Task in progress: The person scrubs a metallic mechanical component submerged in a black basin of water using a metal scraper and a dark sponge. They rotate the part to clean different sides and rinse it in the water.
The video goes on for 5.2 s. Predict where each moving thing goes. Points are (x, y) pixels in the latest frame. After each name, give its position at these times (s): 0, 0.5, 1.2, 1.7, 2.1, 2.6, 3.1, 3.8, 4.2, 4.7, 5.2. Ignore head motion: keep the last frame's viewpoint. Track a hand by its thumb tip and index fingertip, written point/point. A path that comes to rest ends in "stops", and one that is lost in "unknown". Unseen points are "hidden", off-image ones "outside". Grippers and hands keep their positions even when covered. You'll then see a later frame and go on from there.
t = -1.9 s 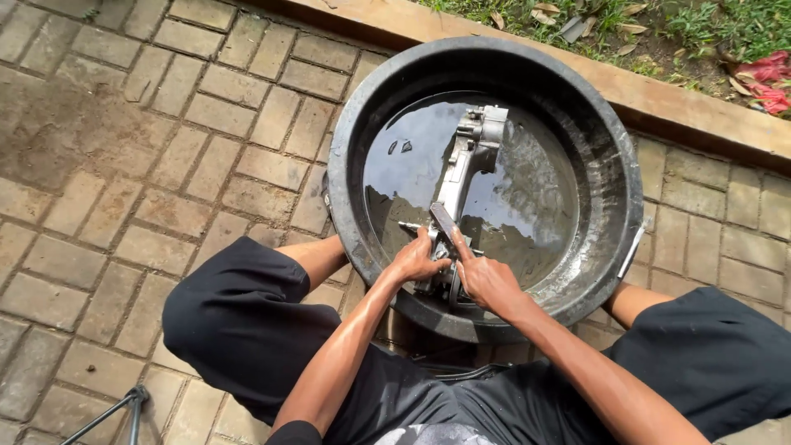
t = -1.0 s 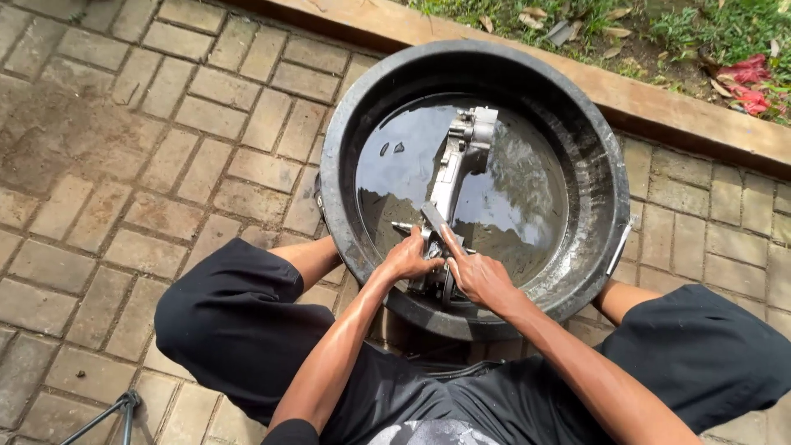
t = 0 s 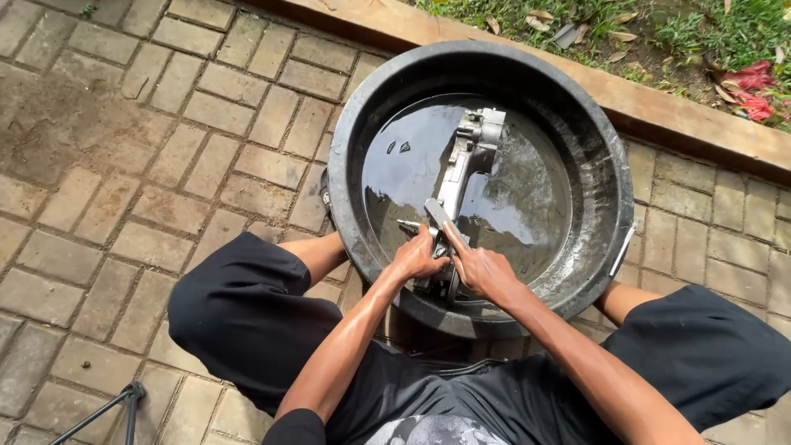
wire brush: (440, 218) (441, 217) (429, 200) (446, 200) (463, 213) (453, 216) (445, 217) (435, 204) stops
right hand: (455, 258)/(445, 223) (453, 254)/(446, 223) (442, 234)/(430, 202) (463, 231)/(454, 199) (482, 245)/(472, 220) (466, 257)/(459, 229) (456, 258)/(451, 232) (451, 239)/(443, 209) (449, 238)/(442, 210) (451, 234)/(445, 206) (456, 242)/(449, 217)

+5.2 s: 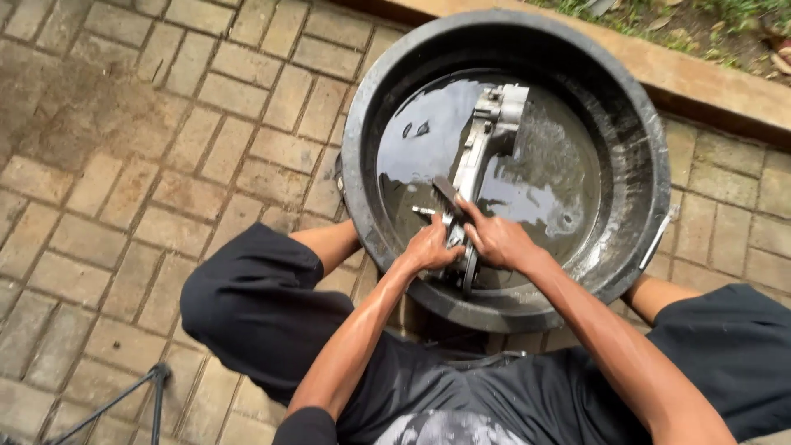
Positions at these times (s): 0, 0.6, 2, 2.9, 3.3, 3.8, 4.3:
wire brush: (449, 195) (457, 207) (461, 202) (468, 213) (472, 199) (472, 210) (468, 206)
right hand: (469, 229)/(461, 202) (477, 252)/(466, 216) (471, 237)/(463, 210) (470, 260)/(471, 220) (477, 239)/(472, 201) (499, 241)/(486, 209) (496, 240)/(480, 211)

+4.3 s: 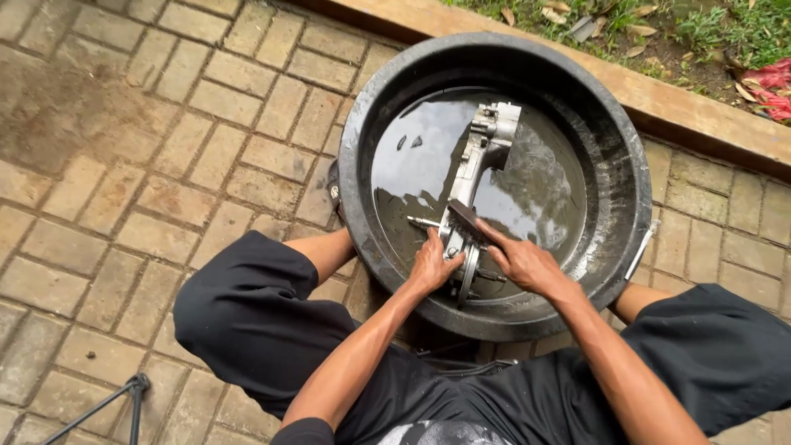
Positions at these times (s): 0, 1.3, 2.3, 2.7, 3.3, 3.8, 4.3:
wire brush: (467, 218) (448, 187) (495, 174) (455, 171) (447, 172) (447, 176) (456, 181)
left hand: (466, 255)/(434, 232) (465, 254)/(435, 231) (469, 251)/(439, 230) (467, 245)/(446, 230) stops
right hand: (494, 252)/(478, 223) (473, 209)/(455, 188) (507, 208)/(503, 179) (467, 205)/(453, 175) (469, 202)/(450, 177) (467, 201)/(447, 177) (472, 206)/(453, 183)

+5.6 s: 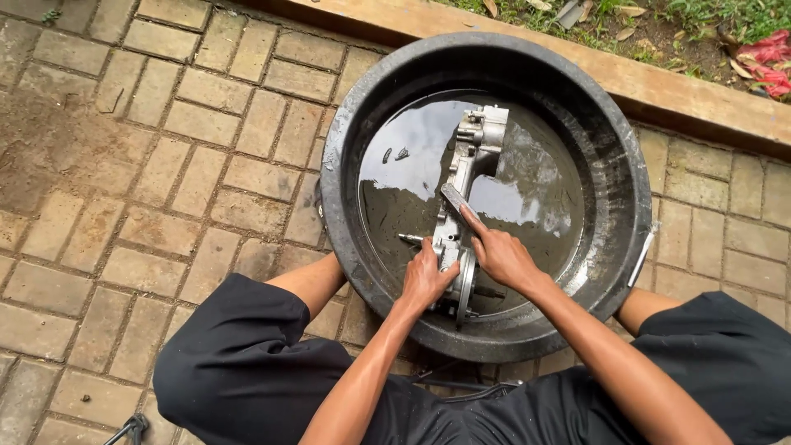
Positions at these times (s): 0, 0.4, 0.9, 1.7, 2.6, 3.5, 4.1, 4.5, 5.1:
wire brush: (457, 203) (459, 166) (462, 201) (478, 179) (483, 189) (482, 194) (474, 202) (463, 192) (474, 201)
right hand: (476, 241)/(461, 207) (472, 195)/(463, 165) (475, 231)/(472, 198) (476, 212)/(486, 183) (483, 228)/(485, 192) (492, 222)/(488, 193) (495, 199)/(499, 226) (486, 190)/(484, 209) (499, 200)/(499, 222)

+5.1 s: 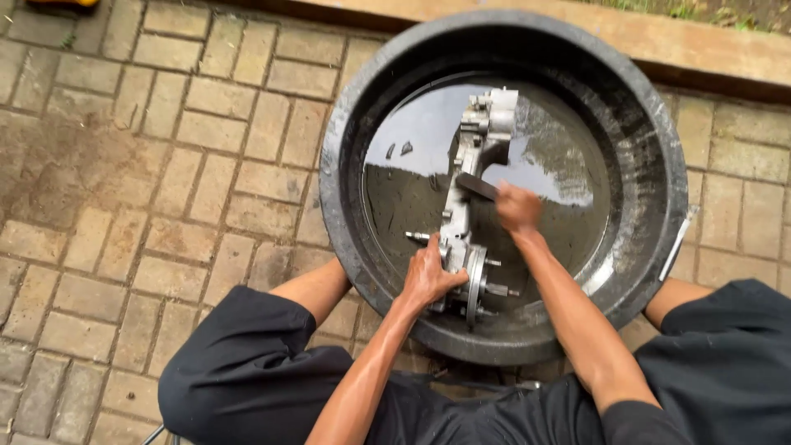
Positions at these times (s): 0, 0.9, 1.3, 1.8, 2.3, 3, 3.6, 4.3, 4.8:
wire brush: (478, 187) (499, 176) (470, 180) (451, 198) (493, 208) (485, 214) (465, 213) (468, 211) (456, 204)
right hand: (504, 183)/(508, 206) (526, 181)/(521, 201) (497, 176)/(497, 199) (478, 186)/(483, 205) (516, 204)/(518, 224) (509, 206)/(507, 223) (486, 203)/(482, 212) (489, 202)/(489, 223) (481, 195)/(478, 222)

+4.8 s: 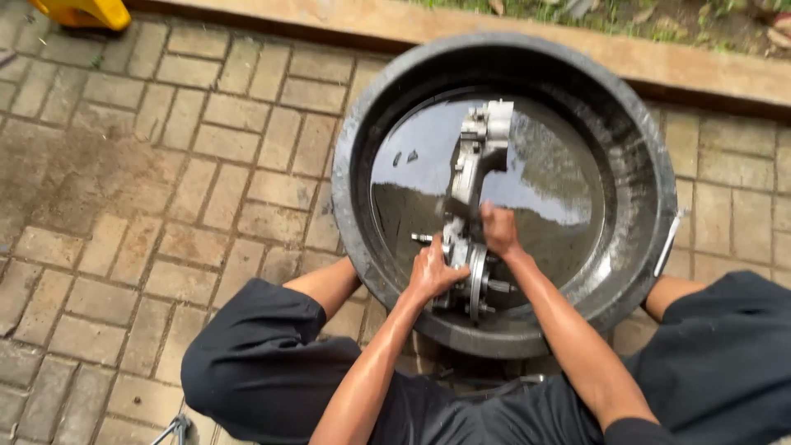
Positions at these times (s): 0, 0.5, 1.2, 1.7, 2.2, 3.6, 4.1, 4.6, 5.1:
wire brush: (465, 210) (493, 217) (490, 220) (469, 214) (459, 219) (456, 209) (478, 209) (489, 201) (452, 206)
right hand: (489, 202)/(486, 229) (515, 214)/(514, 235) (509, 212)/(505, 231) (491, 210)/(494, 222) (480, 207)/(478, 221) (482, 200)/(487, 218) (502, 203)/(497, 219) (513, 199)/(516, 223) (479, 196)/(484, 221)

